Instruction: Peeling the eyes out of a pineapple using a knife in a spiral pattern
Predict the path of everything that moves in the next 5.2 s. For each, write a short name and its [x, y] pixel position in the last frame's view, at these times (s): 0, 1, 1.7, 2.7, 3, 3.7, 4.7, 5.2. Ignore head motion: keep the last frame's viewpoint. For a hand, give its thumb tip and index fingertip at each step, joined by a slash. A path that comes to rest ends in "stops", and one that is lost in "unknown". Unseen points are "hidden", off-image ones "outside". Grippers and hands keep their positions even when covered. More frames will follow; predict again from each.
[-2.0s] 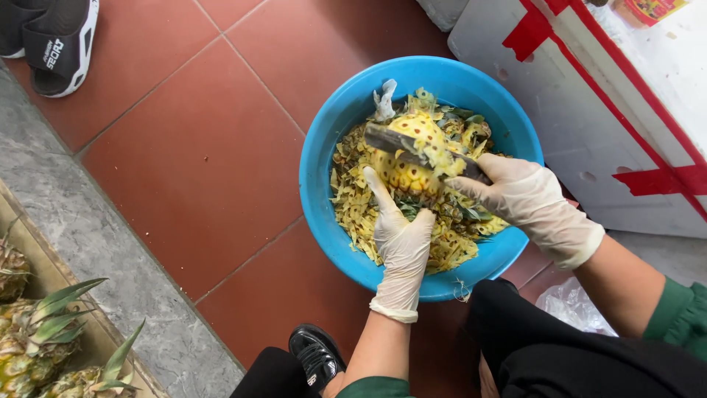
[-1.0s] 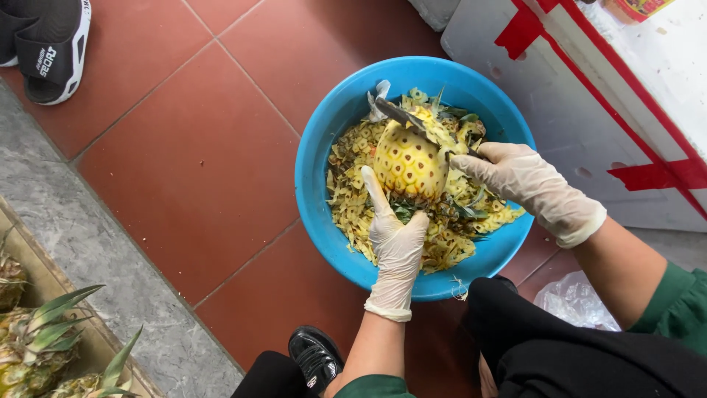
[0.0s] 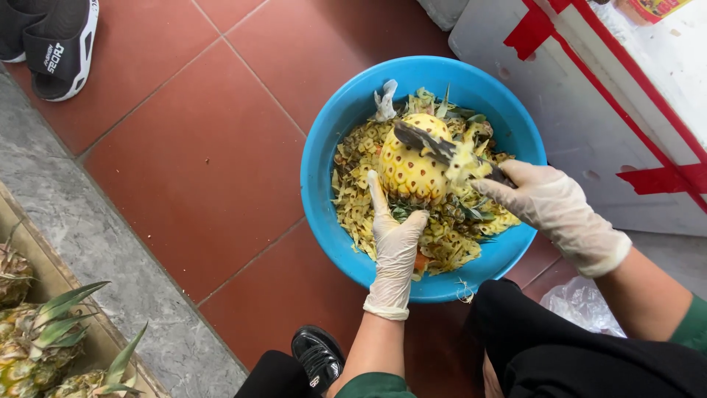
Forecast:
peeled yellow pineapple: [415, 161] [452, 174] [394, 164] [404, 162] [394, 159] [408, 160] [398, 157] [398, 155]
dark-bladed knife: [460, 158] [483, 109] [441, 197] [452, 157] [441, 182] [443, 149] [450, 189] [452, 185]
left hand: [421, 216]/[369, 171] [448, 234]/[443, 203] [411, 203]/[412, 208] [424, 201]/[418, 207] [417, 200]/[410, 204] [427, 210]/[406, 201] [408, 201]/[413, 202] [411, 198]/[416, 208]
right hand: [474, 183]/[509, 194] [500, 126]/[468, 156] [460, 226]/[487, 220] [455, 165]/[471, 192] [458, 205]/[486, 206] [450, 166]/[475, 180] [464, 216]/[492, 210] [467, 211]/[499, 212]

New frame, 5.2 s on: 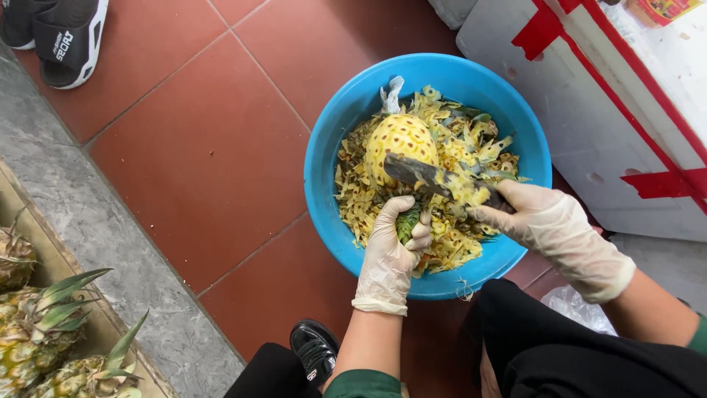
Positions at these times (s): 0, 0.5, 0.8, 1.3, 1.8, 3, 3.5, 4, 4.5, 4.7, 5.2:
peeled yellow pineapple: [402, 154] [420, 163] [421, 159] [429, 165] [419, 155] [425, 166] [415, 159] [425, 167] [418, 161] [435, 172] [421, 163]
dark-bladed knife: [455, 186] [448, 136] [492, 166] [459, 153] [456, 180] [465, 152] [464, 198] [453, 142] [450, 167] [465, 134] [453, 151]
left hand: [413, 197]/[419, 207] [437, 208]/[430, 211] [428, 203]/[434, 212] [432, 207]/[443, 224] [424, 201]/[436, 204] [430, 218]/[424, 201] [424, 211]/[405, 207] [440, 211]/[407, 195] [428, 211]/[416, 201] [444, 215]/[417, 192] [433, 213]/[392, 195]
right hand: [470, 212]/[501, 213] [450, 143]/[473, 170] [488, 173]/[497, 204] [468, 174]/[489, 186] [463, 205]/[489, 206] [472, 177]/[502, 189] [484, 228]/[511, 224] [464, 163]/[479, 177] [464, 186]/[490, 191] [474, 152]/[483, 173] [464, 173]/[493, 189]

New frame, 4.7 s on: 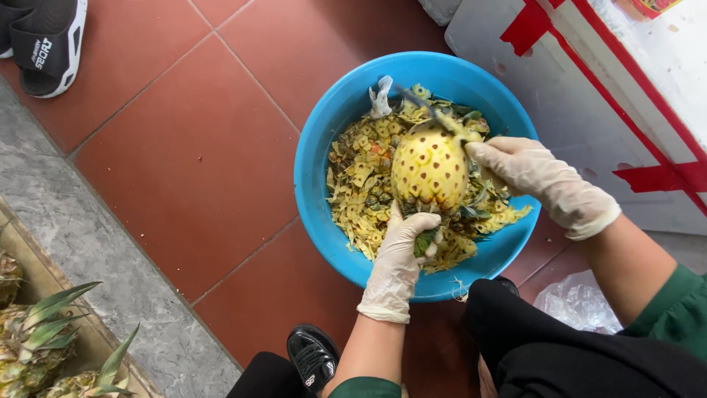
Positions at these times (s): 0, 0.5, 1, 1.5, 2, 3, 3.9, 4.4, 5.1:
peeled yellow pineapple: [430, 170] [415, 162] [413, 159] [420, 161] [398, 157] [410, 160] [400, 157] stops
dark-bladed knife: [460, 132] [448, 149] [454, 161] [469, 163] [435, 147] [442, 158] [424, 165] [451, 163] [451, 165]
left hand: [440, 215]/[413, 191] [429, 213]/[387, 194] [425, 213]/[388, 192] [425, 218]/[382, 192] [413, 213]/[372, 190] [416, 210]/[414, 216] [422, 205]/[379, 195] [424, 206]/[371, 186] [422, 202]/[370, 181]
right hand: [469, 149]/[478, 170] [460, 172]/[489, 186] [468, 186]/[503, 190] [491, 192]/[528, 200] [444, 166]/[476, 176] [449, 180]/[485, 185] [434, 180]/[464, 187] [459, 184]/[480, 196] [468, 186]/[473, 189]

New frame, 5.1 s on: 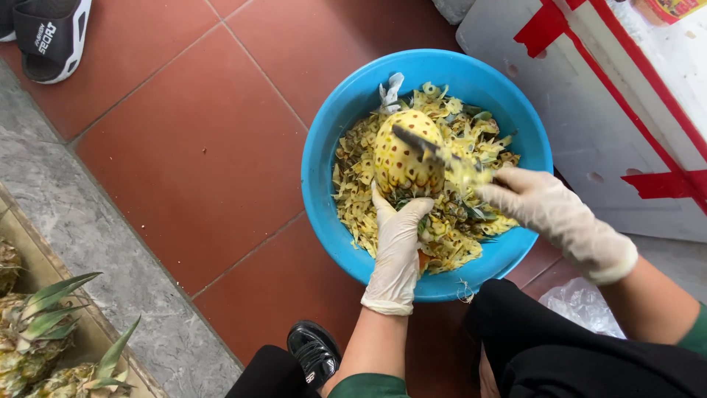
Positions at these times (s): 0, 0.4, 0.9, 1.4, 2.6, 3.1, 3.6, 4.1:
peeled yellow pineapple: [409, 156] [420, 160] [421, 156] [410, 155] [424, 159] [441, 162] [406, 152] [392, 150]
dark-bladed knife: [458, 166] [447, 136] [464, 157] [459, 196] [448, 145] [494, 127] [450, 197] [425, 180]
left hand: [429, 202]/[376, 179] [437, 211]/[380, 177] [434, 209]/[389, 184] [435, 198]/[369, 173] [444, 212]/[379, 170] [445, 222]/[386, 168] [419, 208]/[348, 169] [413, 200]/[355, 171]
right hand: [476, 188]/[479, 191] [456, 154]/[465, 165] [475, 184]/[508, 197] [483, 225]/[508, 220] [455, 160]/[482, 169] [495, 142]/[500, 173] [470, 226]/[509, 218] [439, 204]/[468, 193]

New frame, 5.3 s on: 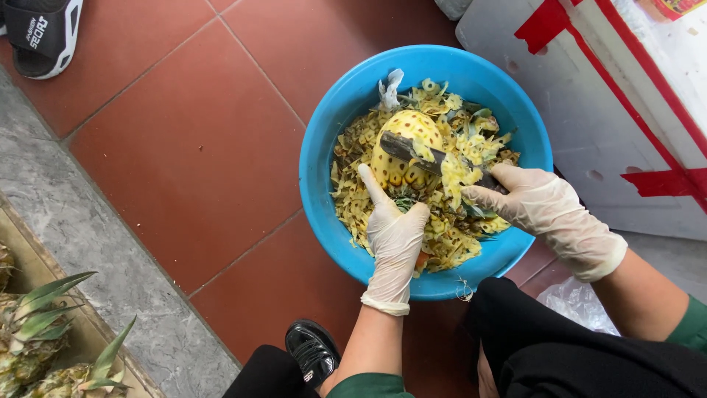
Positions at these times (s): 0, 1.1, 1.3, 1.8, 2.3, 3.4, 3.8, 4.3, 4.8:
peeled yellow pineapple: [407, 151] [427, 161] [429, 163] [456, 172] [445, 171] [421, 168] [401, 154] [397, 157] [395, 155]
dark-bladed knife: [451, 167] [461, 145] [469, 154] [493, 128] [474, 133] [503, 153] [443, 194] [422, 163] [433, 156]
left hand: [419, 211]/[355, 167] [432, 219]/[375, 169] [433, 219]/[378, 172] [450, 230]/[403, 170] [442, 226]/[395, 168] [427, 224]/[425, 217] [416, 208]/[410, 210] [421, 207]/[401, 202] [414, 207]/[392, 198]
right hand: [461, 193]/[491, 195] [471, 165]/[499, 183] [482, 173]/[507, 196] [501, 124]/[511, 183] [485, 143]/[498, 170] [489, 145]/[481, 164] [459, 222]/[494, 214] [431, 181]/[463, 185] [442, 174]/[471, 180]

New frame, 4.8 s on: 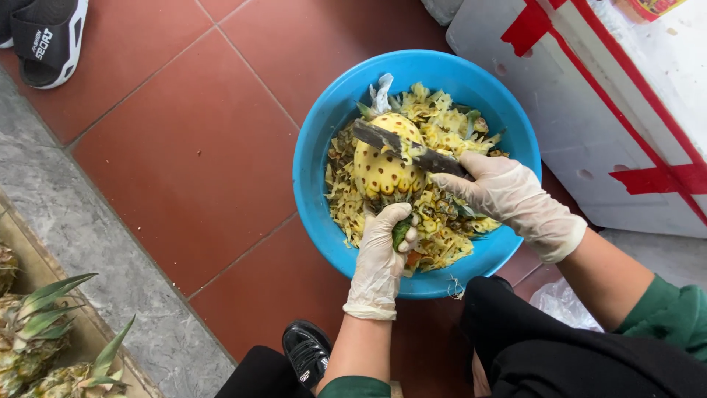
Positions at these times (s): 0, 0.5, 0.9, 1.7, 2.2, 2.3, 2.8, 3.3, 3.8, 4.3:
peeled yellow pineapple: [389, 158] [410, 159] [409, 161] [411, 165] [403, 157] [402, 160] [406, 158] stops
dark-bladed knife: [424, 158] [463, 152] [432, 137] [460, 180] [440, 185] [433, 177] [453, 177] [436, 137] [452, 183] [436, 169]
left hand: [408, 209]/[387, 200] [424, 211]/[395, 194] [425, 212]/[389, 195] [420, 212]/[409, 212] [413, 206]/[408, 207] [415, 207]/[410, 208] [418, 203]/[419, 207] [423, 205]/[420, 208] [406, 204]/[404, 205] [412, 203]/[411, 211]
right hand: [433, 175]/[463, 181] [461, 161]/[472, 190] [436, 158]/[466, 177] [473, 201]/[483, 209] [450, 209]/[486, 209] [440, 199]/[478, 200] [464, 194]/[490, 211] [431, 150]/[464, 177] [469, 211]/[496, 209] [446, 193]/[480, 194]

